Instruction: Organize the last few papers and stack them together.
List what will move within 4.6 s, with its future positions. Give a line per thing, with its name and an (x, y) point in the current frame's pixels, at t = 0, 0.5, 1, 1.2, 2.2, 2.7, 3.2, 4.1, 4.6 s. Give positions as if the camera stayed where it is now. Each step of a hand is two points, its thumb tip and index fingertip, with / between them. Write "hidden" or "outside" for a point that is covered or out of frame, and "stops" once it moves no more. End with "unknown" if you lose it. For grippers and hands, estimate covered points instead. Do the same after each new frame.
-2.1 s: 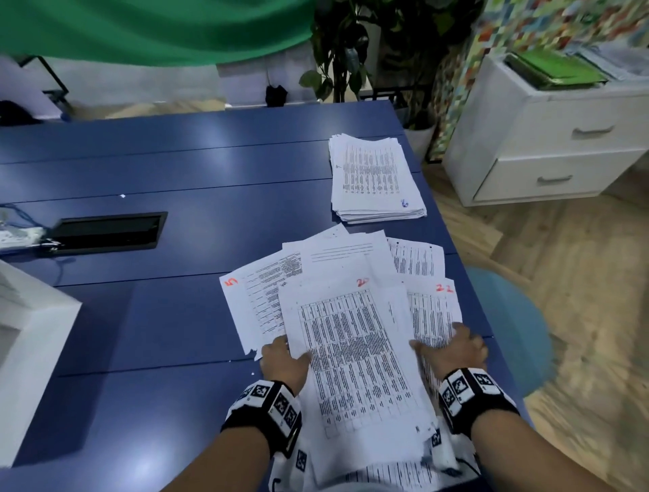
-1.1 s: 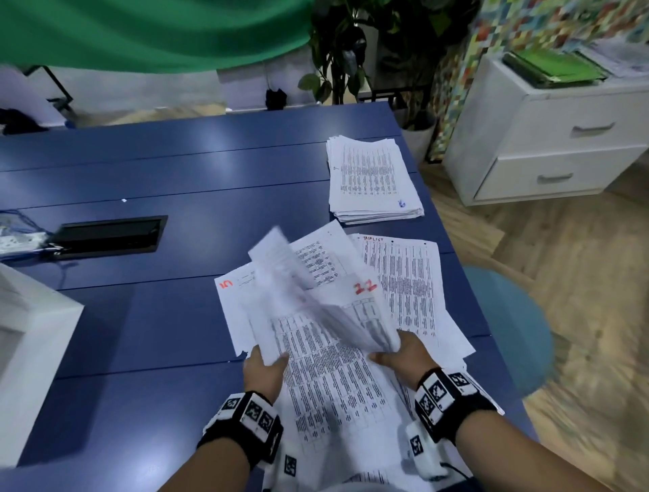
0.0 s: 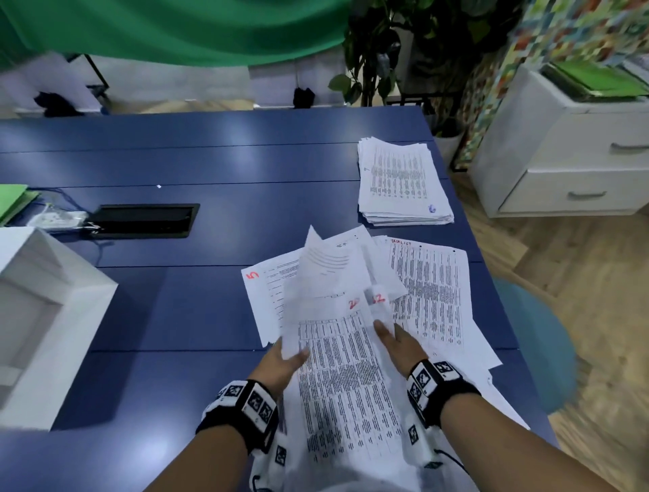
bundle of printed sheets marked H.R and 22: (343, 365) (328, 355) (314, 360) (317, 367) (325, 361) (332, 365) (342, 348) (325, 219) (339, 288)
left hand: (311, 344)/(287, 332) (289, 339)/(282, 317) (259, 338)/(253, 336) (272, 345)/(262, 343) (258, 337)/(274, 351) (304, 371)/(297, 361) (315, 373)/(308, 345) (289, 256)/(272, 231) (311, 303)/(301, 269)
right hand: (370, 321)/(377, 324) (363, 358)/(375, 336) (393, 336)/(404, 336) (395, 327)/(412, 325) (378, 352)/(381, 346) (369, 355)/(385, 342) (375, 361)/(384, 335) (380, 260)/(392, 236) (370, 307)/(371, 270)

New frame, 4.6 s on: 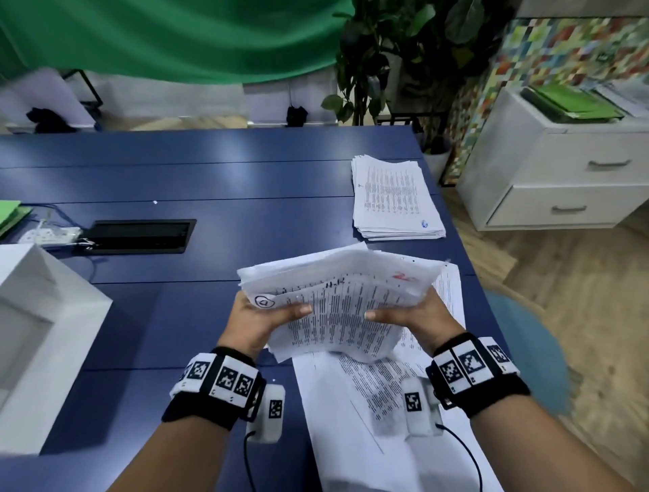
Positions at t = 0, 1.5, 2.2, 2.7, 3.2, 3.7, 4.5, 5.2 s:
bundle of printed sheets marked H.R and 22: (340, 302) (347, 310) (340, 251) (392, 169) (391, 181) (393, 193) stops
bundle of printed sheets with red 5 and task list: (375, 396) (375, 396) (375, 396) (375, 396) (375, 396) (351, 323) (342, 349) (339, 348)
left hand: (311, 317)/(302, 284) (321, 335)/(316, 326) (314, 291)/(311, 288) (306, 281)/(307, 277) (300, 277)/(299, 270) (314, 289)/(285, 271) (300, 364)/(296, 360) (320, 384)/(287, 356)
right hand: (369, 321)/(370, 284) (367, 349)/(374, 321) (384, 304)/(384, 295) (419, 217)/(428, 213) (414, 221)/(433, 215) (420, 309)/(461, 298) (405, 340)/(413, 348) (407, 350)/(413, 354)

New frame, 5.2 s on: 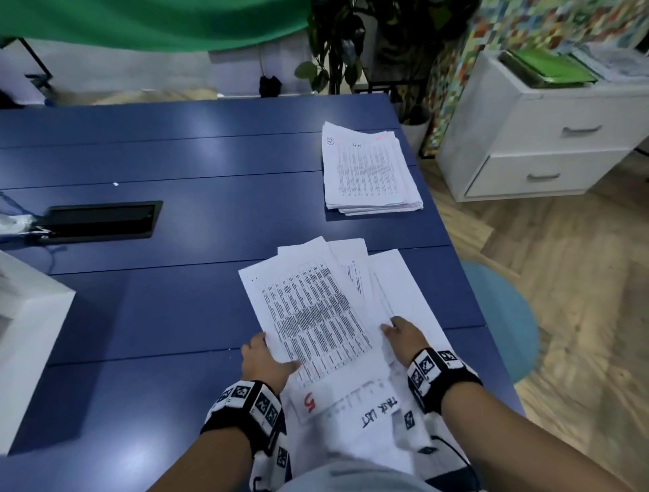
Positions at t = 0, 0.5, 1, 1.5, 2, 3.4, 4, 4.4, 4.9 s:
bundle of printed sheets with red 5 and task list: (319, 325) (303, 310) (270, 342) (265, 336) (269, 347) (275, 324) (305, 323) (262, 355) (306, 353)
left hand: (300, 362)/(266, 336) (280, 331)/(257, 331) (249, 349)/(236, 357) (242, 342)/(233, 346) (245, 356)/(239, 345) (240, 338)/(237, 334) (286, 342)/(276, 326) (231, 369)/(220, 364) (274, 356)/(260, 349)
right hand: (385, 322)/(392, 326) (354, 330)/(354, 314) (402, 336)/(442, 315) (397, 299)/(395, 295) (415, 234)/(408, 223) (391, 324)/(407, 309) (373, 304)/(364, 284) (380, 352)/(417, 333) (389, 328)/(393, 329)

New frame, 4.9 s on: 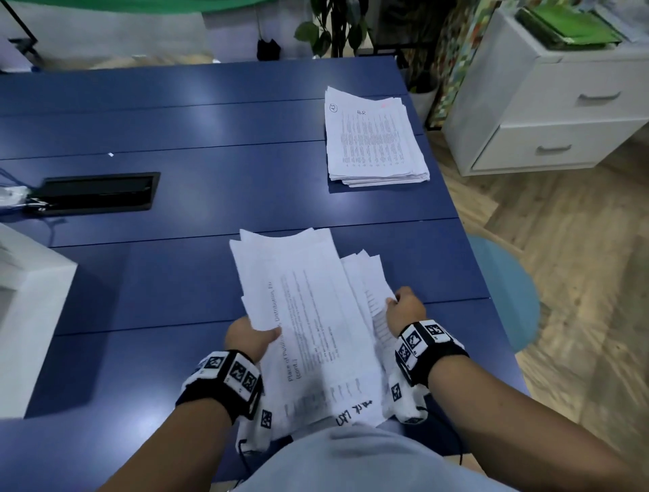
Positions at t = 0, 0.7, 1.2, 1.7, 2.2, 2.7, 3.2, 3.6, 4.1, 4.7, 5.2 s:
bundle of printed sheets with red 5 and task list: (309, 325) (331, 278) (324, 179) (335, 179) (348, 187) (343, 193) (343, 186) (346, 175) (344, 204) (301, 203) (301, 204)
left hand: (278, 327)/(264, 320) (302, 301)/(296, 278) (284, 215)/(265, 196) (284, 200)/(263, 182) (310, 216)/(300, 207) (308, 192)/(295, 170) (313, 216)/(299, 198) (317, 215)/(302, 190) (320, 233)/(313, 219) (293, 254)/(289, 257) (292, 251)/(286, 255)
right hand: (393, 300)/(396, 301) (356, 297)/(366, 286) (360, 224)/(370, 203) (374, 195)/(390, 175) (364, 228)/(378, 200) (382, 191)/(396, 166) (376, 219)/(380, 199) (369, 215)/(378, 189) (367, 233)/(375, 215) (415, 159)/(441, 165) (394, 177)/(398, 163)

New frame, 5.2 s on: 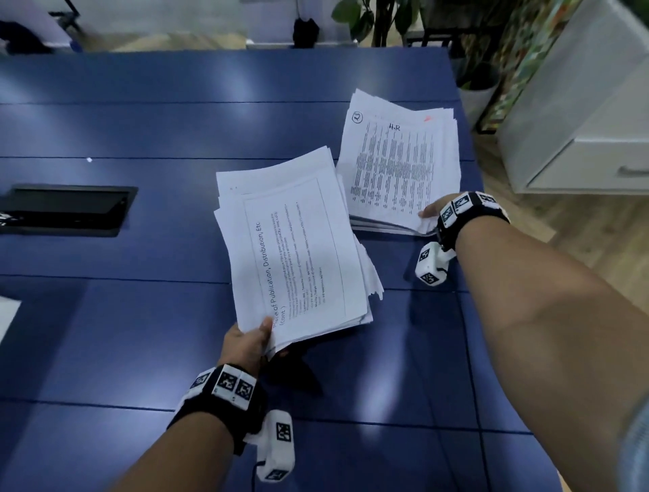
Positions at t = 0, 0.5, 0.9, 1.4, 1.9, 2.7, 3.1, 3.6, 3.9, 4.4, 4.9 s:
thick stack of printed papers: (399, 165) (397, 268) (283, 482) outside hidden hidden hidden hidden hidden hidden hidden
bundle of printed sheets marked H.R and 22: (396, 162) (394, 265) hidden hidden hidden hidden hidden hidden hidden hidden hidden
bundle of printed sheets with red 5 and task list: (294, 252) (309, 259) (319, 348) (325, 381) (309, 377) (289, 468) (285, 474) (297, 415) (319, 400) (333, 378) (379, 315)
left hand: (272, 318)/(268, 317) (278, 328)/(274, 326) (267, 412)/(264, 393) (273, 380)/(256, 341) (249, 397)/(238, 352) outside/(209, 380) (214, 484)/(212, 369) (252, 392)/(218, 332) (272, 400)/(258, 374) (300, 399)/(279, 366) (313, 369)/(311, 336)
right hand: (425, 225)/(433, 203) (403, 303)/(419, 279) (388, 423)/(387, 385) (356, 394)/(375, 378) (346, 431)/(372, 367) outside/(407, 395) (371, 485)/(396, 430) (362, 391)/(392, 366) (358, 412)/(381, 372) (354, 403)/(381, 362) (411, 351)/(423, 318)

